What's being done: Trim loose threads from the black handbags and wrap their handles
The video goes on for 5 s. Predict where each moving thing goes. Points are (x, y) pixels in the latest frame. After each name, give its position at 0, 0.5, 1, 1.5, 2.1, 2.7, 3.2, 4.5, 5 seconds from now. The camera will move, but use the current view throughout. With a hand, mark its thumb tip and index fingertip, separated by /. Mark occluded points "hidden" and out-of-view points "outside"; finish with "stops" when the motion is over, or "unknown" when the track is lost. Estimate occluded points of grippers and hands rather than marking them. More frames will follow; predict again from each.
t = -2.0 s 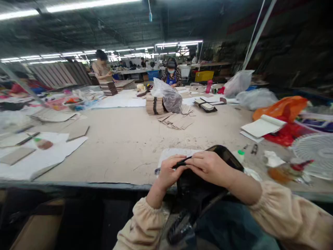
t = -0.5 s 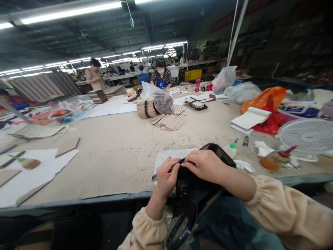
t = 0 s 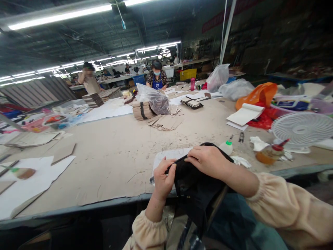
black handbag: (200, 183) (201, 182) (202, 177) (199, 173) (199, 172) (200, 172) (199, 171) stops
left hand: (175, 166)/(178, 163) (176, 164)/(179, 164) (175, 161)/(177, 161) (179, 156)/(180, 154) (176, 151)/(176, 151) (177, 152)/(177, 152) (178, 153)/(178, 152) (178, 152)/(177, 152) (187, 145)/(186, 150)
right hand: (188, 158)/(192, 160) (187, 156)/(191, 157) (186, 154)/(190, 154) (186, 151)/(189, 150) (194, 148)/(189, 141) (195, 148)/(192, 140) (194, 146)/(193, 143) (193, 145)/(194, 144) (193, 143)/(194, 143)

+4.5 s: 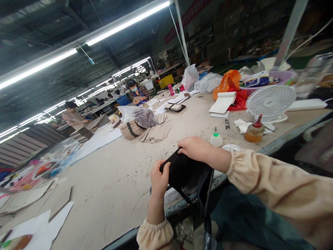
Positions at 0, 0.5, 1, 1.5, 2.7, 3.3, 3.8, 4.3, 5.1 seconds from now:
black handbag: (190, 175) (192, 175) (195, 170) (194, 171) (199, 168) (202, 171) stops
left hand: (168, 163)/(167, 163) (174, 153)/(175, 158) (174, 152)/(174, 159) (174, 153)/(174, 160) (180, 148)/(179, 154) (186, 144)/(186, 146) (188, 143)/(187, 145) stops
right hand: (179, 151)/(181, 150) (179, 150)/(181, 149) (186, 145)/(186, 144) (185, 145)/(187, 145) (191, 140)/(193, 139) (192, 140)/(193, 139) (196, 139)/(197, 137) (196, 138)/(197, 137) (204, 140)/(197, 129)

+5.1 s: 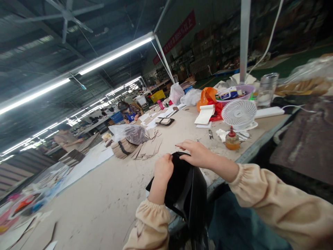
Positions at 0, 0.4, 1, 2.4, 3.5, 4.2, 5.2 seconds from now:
black handbag: (184, 187) (181, 183) (175, 184) (177, 181) (174, 176) stops
left hand: (171, 157)/(172, 160) (173, 156)/(172, 161) (163, 157)/(161, 164) (170, 175)/(169, 166) (175, 162)/(172, 164) (172, 159)/(169, 162) (171, 158)/(169, 162)
right hand: (182, 156)/(176, 147) (193, 234)/(181, 206) (203, 199)/(191, 188) (179, 166)/(172, 145) (180, 158)/(173, 155) (179, 157)/(177, 155) (175, 158)/(174, 157)

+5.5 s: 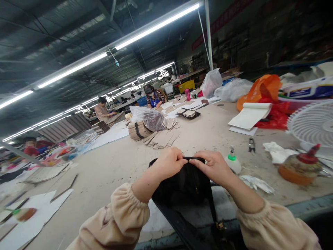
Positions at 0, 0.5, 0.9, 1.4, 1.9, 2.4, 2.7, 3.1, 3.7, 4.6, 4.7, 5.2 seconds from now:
black handbag: (182, 186) (180, 185) (180, 184) (181, 185) (180, 186) (179, 184) (179, 185) (178, 188) (188, 187) (193, 186) (193, 186) (189, 187)
left hand: (186, 161)/(181, 165) (179, 160)/(174, 165) (178, 158)/(174, 162) (178, 158)/(174, 163) (178, 159)/(173, 165) (172, 158)/(167, 164) (172, 158)/(167, 162) (171, 159)/(167, 164) (176, 161)/(174, 163) (180, 154)/(179, 156) (180, 154)/(179, 157) (178, 157)/(176, 161)
right hand: (192, 160)/(192, 163) (192, 158)/(193, 162) (192, 158)/(193, 161) (185, 158)/(186, 160) (182, 159)/(185, 162) (182, 159)/(187, 162) (182, 159)/(188, 163) (178, 159)/(181, 162) (191, 157)/(195, 161) (197, 156)/(199, 159) (196, 156)/(198, 158) (188, 155)/(193, 160)

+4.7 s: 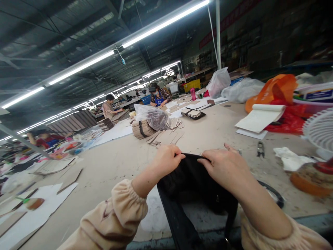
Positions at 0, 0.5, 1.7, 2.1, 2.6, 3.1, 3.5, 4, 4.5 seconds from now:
black handbag: (197, 189) (192, 190) (192, 192) (195, 195) (196, 197) (203, 198) (210, 197) stops
left hand: (184, 156)/(183, 158) (182, 159)/(179, 163) (180, 156)/(176, 160) (179, 158)/(175, 163) (177, 161)/(177, 162) (183, 162)/(180, 165) (188, 157)/(183, 161) stops
right hand: (201, 159)/(203, 161) (193, 157)/(197, 162) (192, 159)/(196, 164) (191, 161)/(188, 159) (184, 159)/(188, 163) (192, 160)/(196, 165) (199, 158)/(203, 163) (198, 158)/(202, 163) (194, 158)/(198, 160)

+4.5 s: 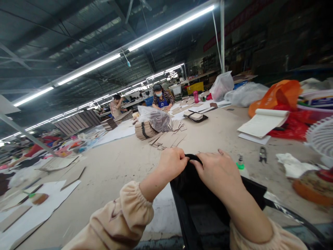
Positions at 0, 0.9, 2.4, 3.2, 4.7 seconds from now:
left hand: (187, 157)/(185, 161) (185, 164)/(181, 160) (184, 159)/(176, 167) (183, 159)/(177, 167) (183, 161)/(179, 168)

